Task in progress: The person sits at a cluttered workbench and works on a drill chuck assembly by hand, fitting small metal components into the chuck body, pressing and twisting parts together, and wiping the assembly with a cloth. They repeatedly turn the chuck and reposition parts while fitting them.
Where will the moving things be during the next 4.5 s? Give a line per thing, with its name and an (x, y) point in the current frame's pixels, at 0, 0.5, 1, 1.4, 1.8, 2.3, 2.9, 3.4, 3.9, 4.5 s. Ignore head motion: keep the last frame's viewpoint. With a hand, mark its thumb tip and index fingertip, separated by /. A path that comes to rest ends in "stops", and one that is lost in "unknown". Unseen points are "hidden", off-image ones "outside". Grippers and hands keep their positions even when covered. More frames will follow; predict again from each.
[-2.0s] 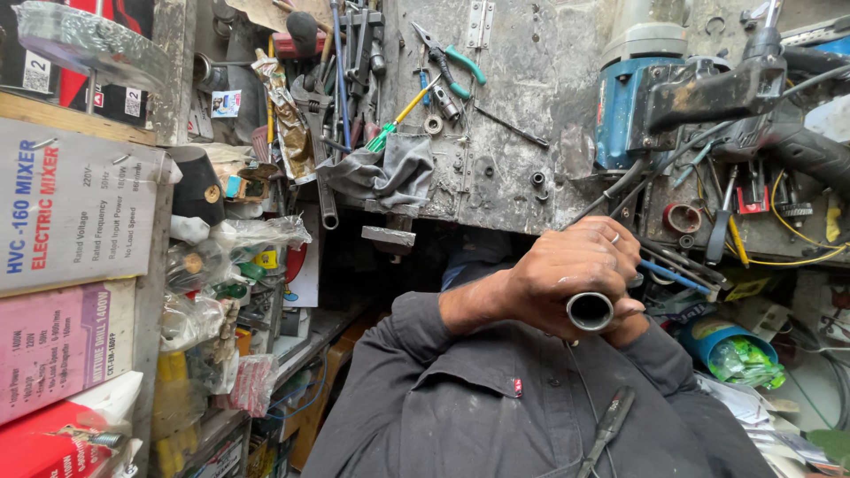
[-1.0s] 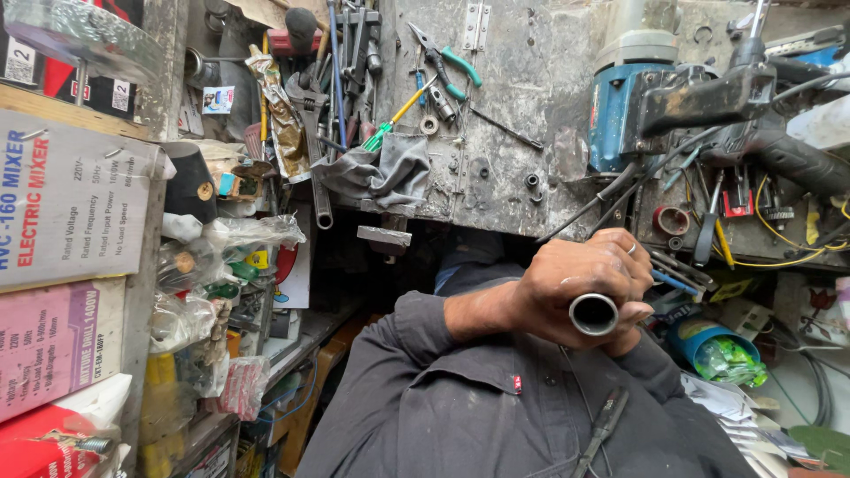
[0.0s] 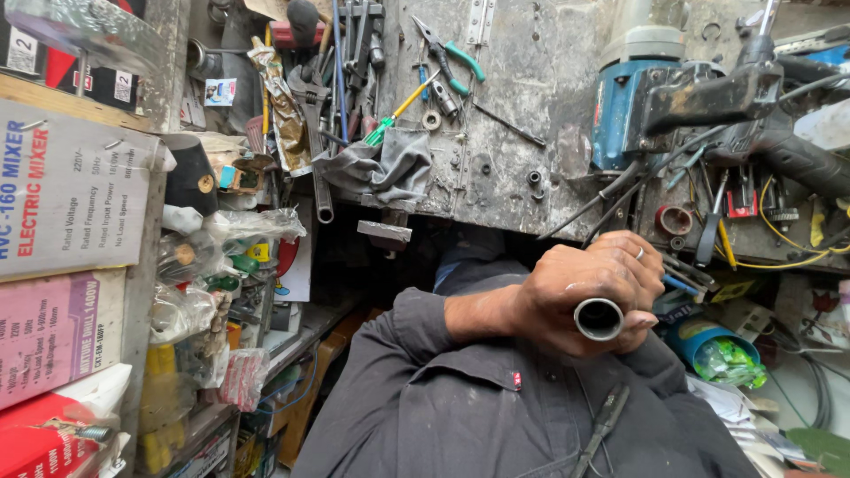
geared metal chuck cylinder: (599, 317) (604, 316) (605, 330) (582, 254) (584, 247) (580, 237) (547, 207) (531, 195) (539, 216) (531, 221)
left hand: (651, 317)/(636, 312) (651, 310)/(631, 301) (660, 327)/(630, 304) (609, 284)/(573, 262) (593, 280)/(571, 252) (586, 264)/(567, 233) (521, 181)/(532, 188) (507, 177)/(529, 183) (519, 192)/(540, 198) (516, 242)/(523, 194)
right hand: (580, 276)/(588, 273) (569, 266)/(577, 265) (576, 255)/(585, 257) (576, 218)/(586, 222) (577, 220)/(587, 220) (579, 217)/(595, 224) (567, 218)/(574, 223) (549, 219)/(559, 200) (522, 233)/(541, 191) (521, 238)/(540, 199)

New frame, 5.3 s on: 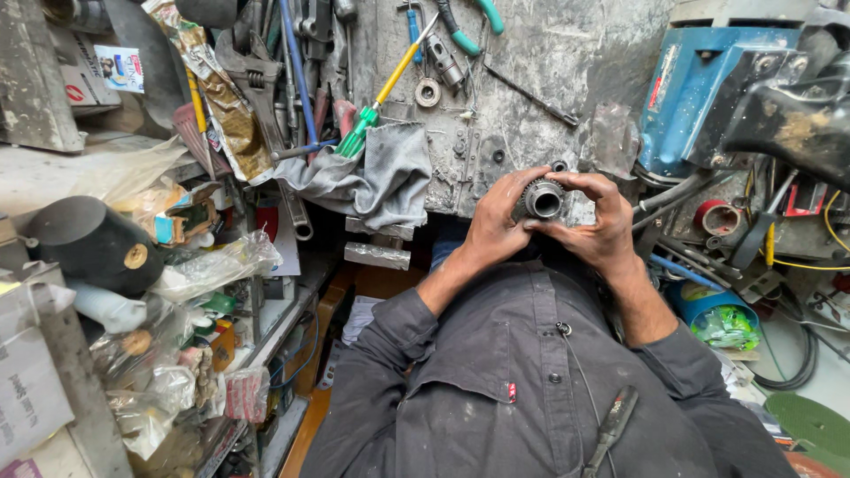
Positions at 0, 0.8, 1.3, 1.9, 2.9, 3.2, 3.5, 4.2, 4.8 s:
geared metal chuck cylinder: (543, 200) (539, 196) (546, 203) (581, 218) (575, 142) (567, 131) (568, 131) (566, 162) (560, 156)
left hand: (530, 218)/(544, 168) (530, 211)/(541, 162) (555, 229)/(551, 178) (579, 240)/(589, 190) (589, 167)/(603, 113) (585, 164)/(596, 96) (590, 168)/(599, 97) (593, 195)/(599, 155) (582, 186)/(585, 149)
right hand: (531, 223)/(571, 175) (527, 219)/(572, 183) (546, 235)/(556, 207) (567, 248)/(589, 230) (554, 198)/(593, 159) (544, 190)/(593, 143) (541, 190)/(587, 147) (622, 202)/(644, 174) (577, 222)/(614, 179)

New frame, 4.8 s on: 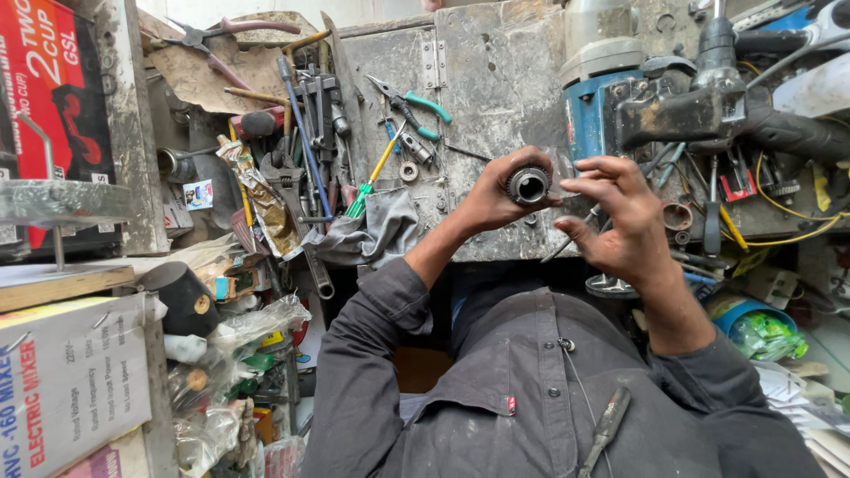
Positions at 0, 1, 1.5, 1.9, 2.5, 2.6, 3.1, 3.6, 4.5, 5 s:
geared metal chuck cylinder: (529, 186) (519, 169) (523, 166) (540, 156) (516, 142) (517, 147) (499, 136) (473, 112) (492, 123) (450, 120)
gray cloth: (371, 231) (371, 231) (371, 231) (371, 231) (371, 231) (371, 231) (371, 231) (371, 231) (513, 149) (515, 157)
thin wire snap ring: (665, 23) (665, 23) hidden hidden hidden (649, 160) (543, 142) hidden hidden (501, 117)
left hand: (555, 205)/(546, 175) (552, 185)/(533, 157) (550, 180)/(535, 156) (565, 174)/(546, 138) (549, 155)/(533, 131) (549, 162)/(534, 138) (532, 153)/(518, 129) (509, 120)/(491, 98) (516, 145)/(509, 112) (488, 126)/(473, 101)
right hand: (549, 222)/(566, 181) (800, 221)/(760, 224) (651, 19)/outside (637, 24)/(663, 2) unknown

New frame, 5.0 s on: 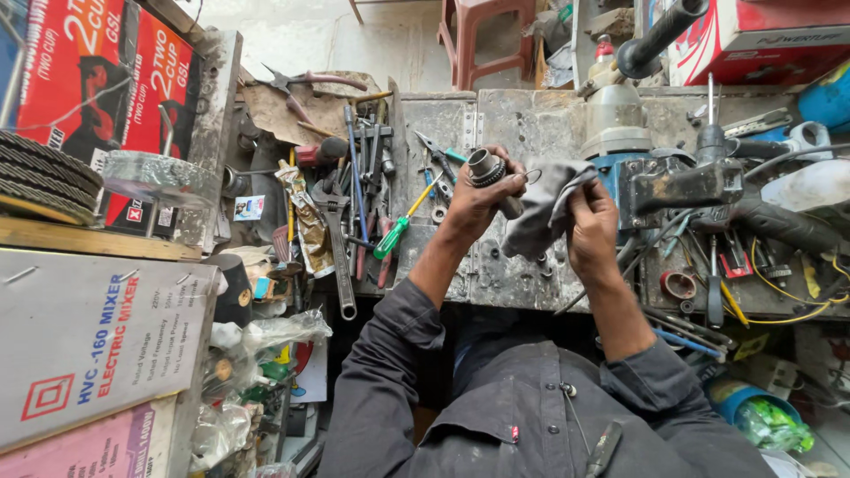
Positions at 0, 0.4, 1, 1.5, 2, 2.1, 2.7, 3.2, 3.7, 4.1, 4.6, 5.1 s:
geared metal chuck cylinder: (487, 173) (511, 185) (497, 185) (499, 181) (503, 182) (508, 185) (513, 190) (532, 206) (538, 214) (540, 217) (540, 217) (540, 208)
gray cloth: (547, 206) (543, 220) (545, 193) (547, 214) (559, 207) (562, 203) (540, 152) stops
thin wire snap ring: (533, 175) (535, 178) (538, 181) (541, 184) (545, 186) (548, 189) (555, 199) (576, 187) (544, 210) (545, 214) (545, 212) (541, 188)
left hand: (521, 181)/(509, 159) (544, 199)/(530, 175) (532, 199)/(517, 175) (536, 193)/(517, 172) (540, 195)/(523, 174) (543, 196)/(525, 175) (547, 202)/(530, 180) (560, 218)/(543, 194) (562, 227)/(554, 198) (562, 232)/(557, 202) (561, 231)/(558, 200) (524, 196)/(550, 174)
right hand: (571, 182)/(566, 177) (569, 175)/(554, 190) (544, 189)/(540, 171) (592, 164)/(570, 171) (601, 158)/(594, 162) (592, 162)/(598, 148) (559, 200)/(557, 198) (585, 192)/(584, 188) (549, 213)/(551, 199) (554, 213)/(556, 203) (555, 208)/(551, 201) (553, 180)/(556, 173)

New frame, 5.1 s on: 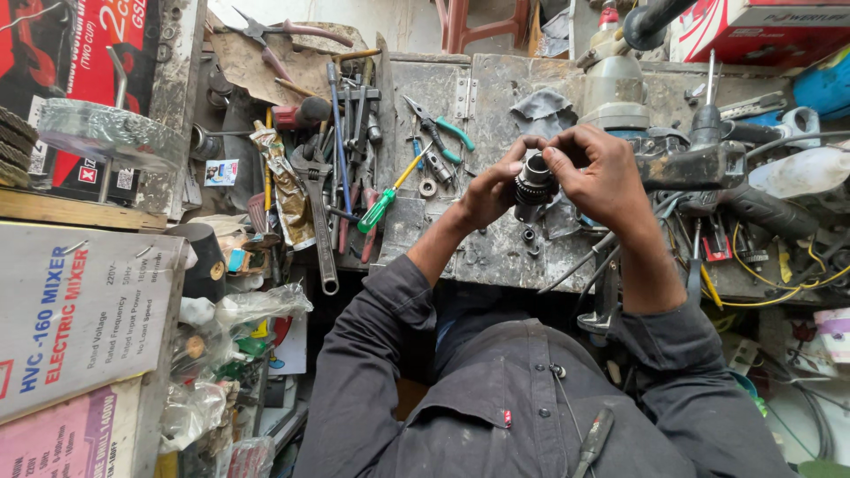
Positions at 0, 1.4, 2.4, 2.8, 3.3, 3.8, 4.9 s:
geared metal chuck cylinder: (534, 182) (529, 178) (517, 197) (523, 205) (522, 205) (523, 208) (529, 206)
thin wire snap ring: (537, 161) (533, 145) (534, 188) (550, 201) (529, 202) (529, 205) hidden
left hand: (519, 168)/(546, 146) (496, 129)/(541, 140) (497, 172)/(534, 168) (500, 189)/(540, 178) (506, 180)/(540, 174) (518, 176)/(538, 183) (531, 176)/(538, 185)
right hand: (550, 153)/(553, 145) (546, 138)/(548, 143) (546, 186)/(546, 185) (562, 198)/(567, 198) (531, 207)/(537, 199) (536, 210)/(540, 203) (537, 202)/(550, 197)

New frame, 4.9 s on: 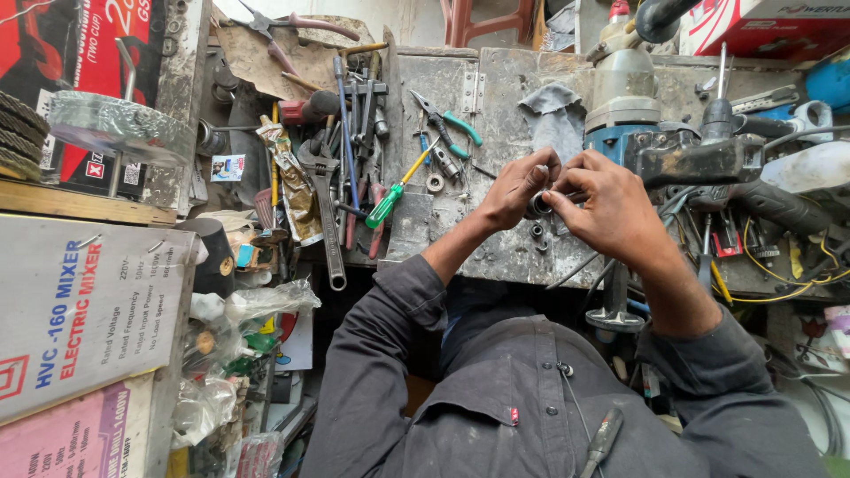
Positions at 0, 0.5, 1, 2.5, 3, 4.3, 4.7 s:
left hand: (542, 171)/(548, 181) (536, 166)/(545, 174) (524, 157)/(544, 173) (531, 149)/(541, 173) (524, 145)/(542, 170) (547, 164)/(549, 188) (548, 165)/(553, 192)
right hand: (547, 198)/(560, 192) (540, 199)/(552, 187) (541, 193)/(545, 182) (547, 195)/(544, 186) (547, 189)/(545, 178) (551, 207)/(545, 201) (549, 210)/(547, 208)

